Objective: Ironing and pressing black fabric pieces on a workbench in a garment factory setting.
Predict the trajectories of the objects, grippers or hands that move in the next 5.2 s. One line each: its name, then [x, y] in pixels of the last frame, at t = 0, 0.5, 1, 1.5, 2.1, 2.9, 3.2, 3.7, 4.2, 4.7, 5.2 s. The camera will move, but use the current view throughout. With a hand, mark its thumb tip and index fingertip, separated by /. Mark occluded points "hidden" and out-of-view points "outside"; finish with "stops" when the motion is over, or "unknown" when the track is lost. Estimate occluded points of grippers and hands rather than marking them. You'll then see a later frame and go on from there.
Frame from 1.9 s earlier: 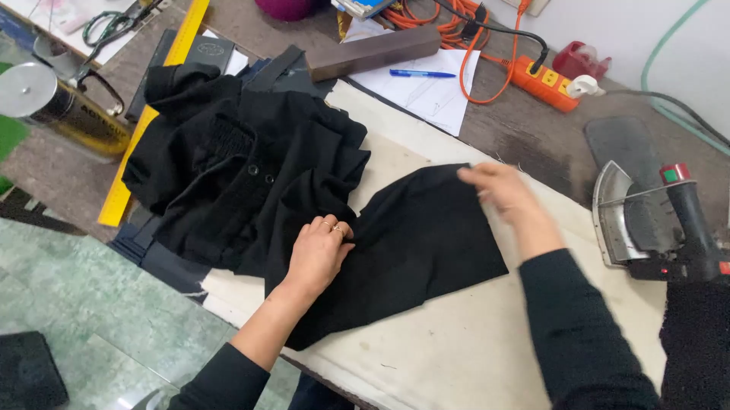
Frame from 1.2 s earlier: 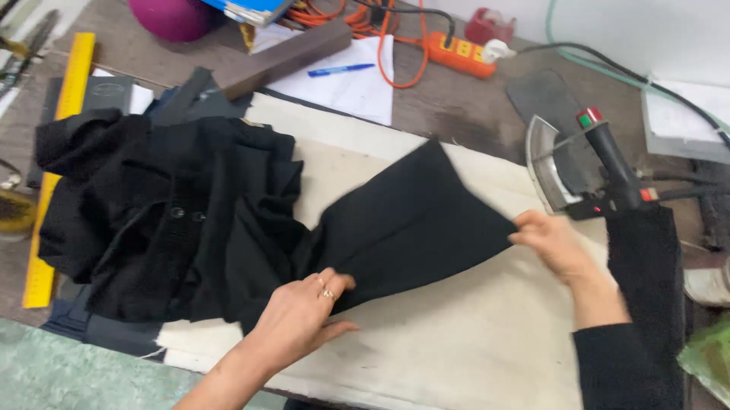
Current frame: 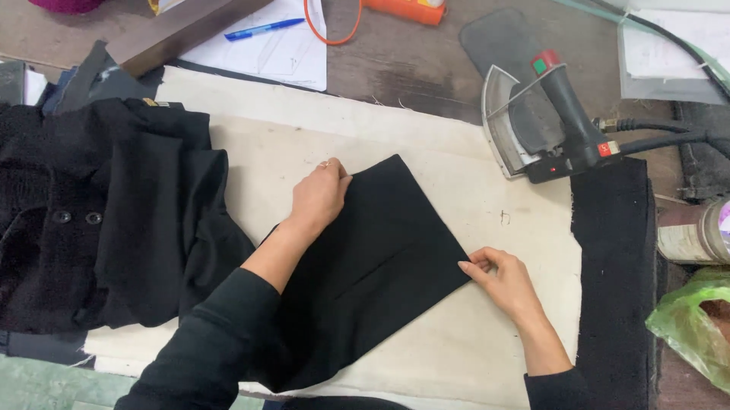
black trousers: [302, 290] [282, 279] [274, 289] [264, 289] [262, 282] [260, 287] [256, 292] [265, 305] [165, 269] [245, 286] [271, 301]
steam iron with black handle: [542, 125] [542, 125] [537, 135] [488, 245] [464, 236] [476, 220] [515, 121] [522, 130] [522, 130] [522, 130] [532, 123]
left hand: [348, 180]/[341, 181] [304, 220]/[285, 223] [281, 221]/[274, 233] [279, 223]/[269, 225] [280, 221]/[272, 224] [281, 222]/[272, 227] [269, 238]/[256, 239] [273, 257]/[248, 268] [130, 263]/[140, 234] outside/[303, 401] [299, 251]/[288, 248]
right hand: [461, 267]/[467, 265] [579, 131]/[607, 111] [531, 72]/[542, 114] [461, 270]/[493, 259] [433, 239]/[474, 244] [449, 194]/[485, 204] [507, 64]/[533, 106] [382, 199]/[347, 176] [439, 127]/[440, 121] [442, 301]/[441, 291] [540, 77]/[570, 92]

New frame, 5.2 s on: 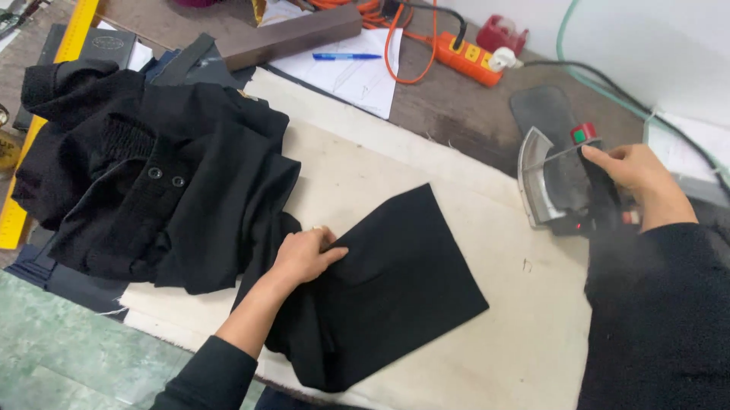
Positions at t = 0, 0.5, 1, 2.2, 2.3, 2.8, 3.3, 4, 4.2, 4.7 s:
black trousers: [308, 290] [317, 290] [311, 300] [316, 307] [314, 305] [292, 286] [285, 273] [342, 275] [329, 280] [326, 299]
steam iron with black handle: [570, 184] [556, 212] [475, 269] [525, 233] [547, 203] [565, 178] [574, 180] stops
left hand: [345, 250]/[333, 247] [349, 246]/[328, 254] [350, 258]/[336, 261] [351, 258]/[337, 260] [350, 253]/[335, 261] [425, 271]/[412, 248] [442, 236]/[442, 228] [353, 226]/[431, 204] [369, 208]/[417, 190] [346, 269]/[329, 227]
right hand: [584, 148]/[605, 166] [567, 167]/[571, 193] [473, 231]/[485, 253] [520, 198]/[531, 227] [545, 171]/[556, 199] [591, 140]/[618, 138] [461, 277]/[464, 238] [499, 367]/[502, 360] [469, 320]/[476, 322] [614, 174]/[637, 168]

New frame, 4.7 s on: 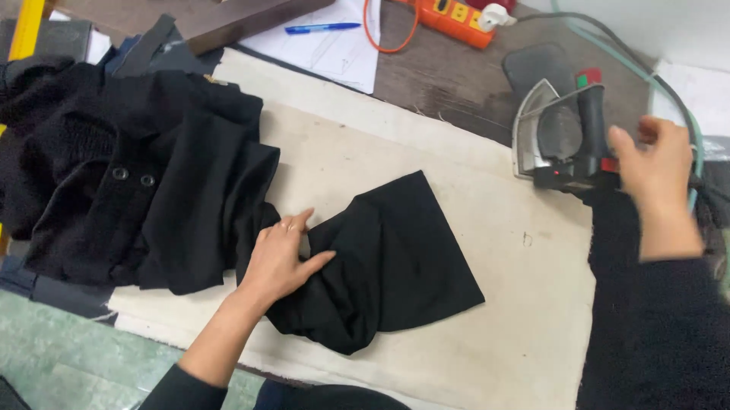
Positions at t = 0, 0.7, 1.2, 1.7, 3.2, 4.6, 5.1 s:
black trousers: [314, 285] [311, 280] [308, 276] [308, 276] [174, 225] [285, 245] [302, 253]
steam iron with black handle: [566, 137] [529, 215] [492, 245] [556, 165] [580, 122] stops
left hand: [332, 253]/[311, 211] [291, 248]/[303, 232] [292, 247]/[302, 230] [292, 246]/[302, 231] outside [129, 192]/[122, 160] [294, 253]/[319, 230]
right hand: [615, 132]/[641, 122] [530, 178]/[549, 212] [478, 229]/[509, 246] [557, 129]/[573, 157] [303, 131]/[286, 115] [617, 205]/[610, 249] [713, 318]/[680, 323]

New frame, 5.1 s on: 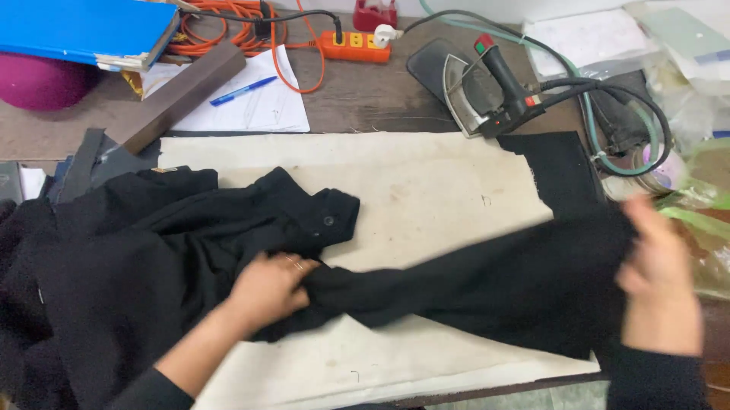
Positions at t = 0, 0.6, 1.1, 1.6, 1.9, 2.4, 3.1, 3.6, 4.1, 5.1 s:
black trousers: [308, 290] [249, 273] [275, 299] [248, 303] [247, 293] [239, 245] [239, 308] [269, 284] [267, 288] [243, 299]
steam iron with black handle: [488, 93] [488, 93] [488, 93] [488, 93] [488, 93] [488, 93] [488, 93] [489, 97] [495, 107] [507, 223]
left hand: [300, 295]/[314, 265] [165, 400]/[192, 338] [280, 218]/[272, 160] [113, 279]/[89, 208] [263, 352]/[278, 298] [103, 349]/[134, 320] [396, 283]/[414, 270] [397, 290]/[401, 286] stops
right hand: [637, 201]/[619, 214] [485, 234]/[507, 245] [436, 201]/[454, 191] [475, 217]/[477, 206] [447, 237]/[440, 241] [461, 207]/[484, 213] [424, 295]/[441, 297] [508, 70]/[518, 68] [487, 61]/[494, 82] [498, 195]/[504, 200]

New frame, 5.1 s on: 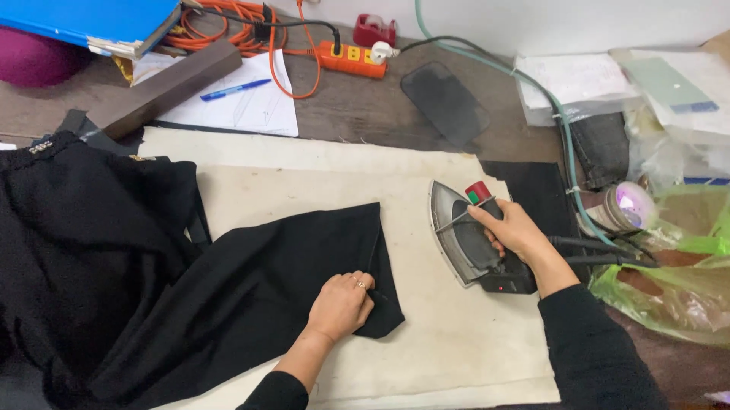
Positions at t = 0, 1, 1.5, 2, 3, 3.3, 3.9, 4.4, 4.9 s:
black trousers: [205, 290] [193, 310] [182, 304] [187, 303] [198, 293] [192, 292] [187, 287] [167, 250] [200, 282]
steam iron with black handle: [479, 239] [488, 243] [479, 241] [473, 239] [443, 271] [435, 253] [418, 239] [406, 188] [412, 202]
left hand: [363, 294]/[366, 292] [363, 288]/[363, 281] [363, 292]/[361, 288] [369, 286]/[375, 283] [327, 292]/[322, 291] [335, 288]/[325, 279] [327, 250]/[322, 252] [298, 130]/[296, 129] [344, 270]/[341, 255]
right hand: [471, 209]/[476, 215] [477, 210]/[491, 225] [474, 204]/[489, 226] [468, 208]/[477, 220] [406, 290]/[439, 283] [397, 266]/[422, 261] [392, 252]/[424, 248] [382, 183]/[411, 189] [388, 212]/[416, 209]

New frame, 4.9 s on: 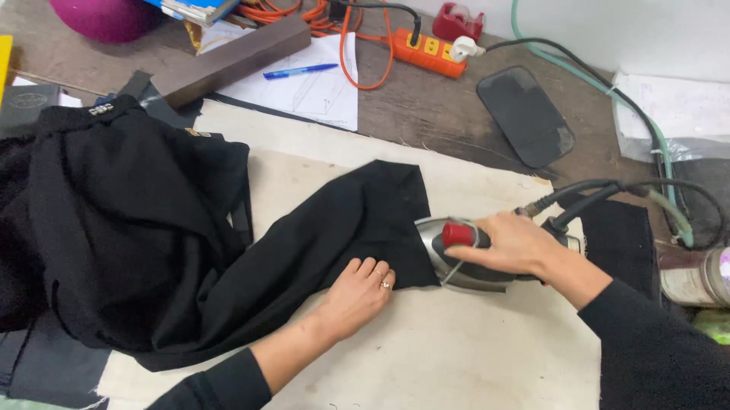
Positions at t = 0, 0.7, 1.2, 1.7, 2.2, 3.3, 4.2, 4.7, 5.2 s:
black trousers: [234, 285] [244, 307] [243, 302] [254, 269] stops
steam iron with black handle: [485, 253] [510, 351] [512, 336] [515, 302] [513, 290] [508, 280] [511, 240] [514, 313] [517, 269]
left hand: [383, 298]/[383, 281] [394, 339]/[385, 322] [385, 311]/[391, 293] [423, 190]/[419, 190] [401, 265]/[396, 254] [402, 270]/[395, 268] [376, 298]/[370, 288] [349, 295]/[342, 286] [353, 287]/[343, 282]
right hand: [451, 254]/[482, 255] [481, 349]/[493, 336] [492, 320]/[518, 338] [485, 285]/[516, 302] [471, 293]/[507, 295] [474, 268]/[503, 275] [489, 205]/[513, 227] [475, 297]/[505, 302] [480, 241]/[524, 259]

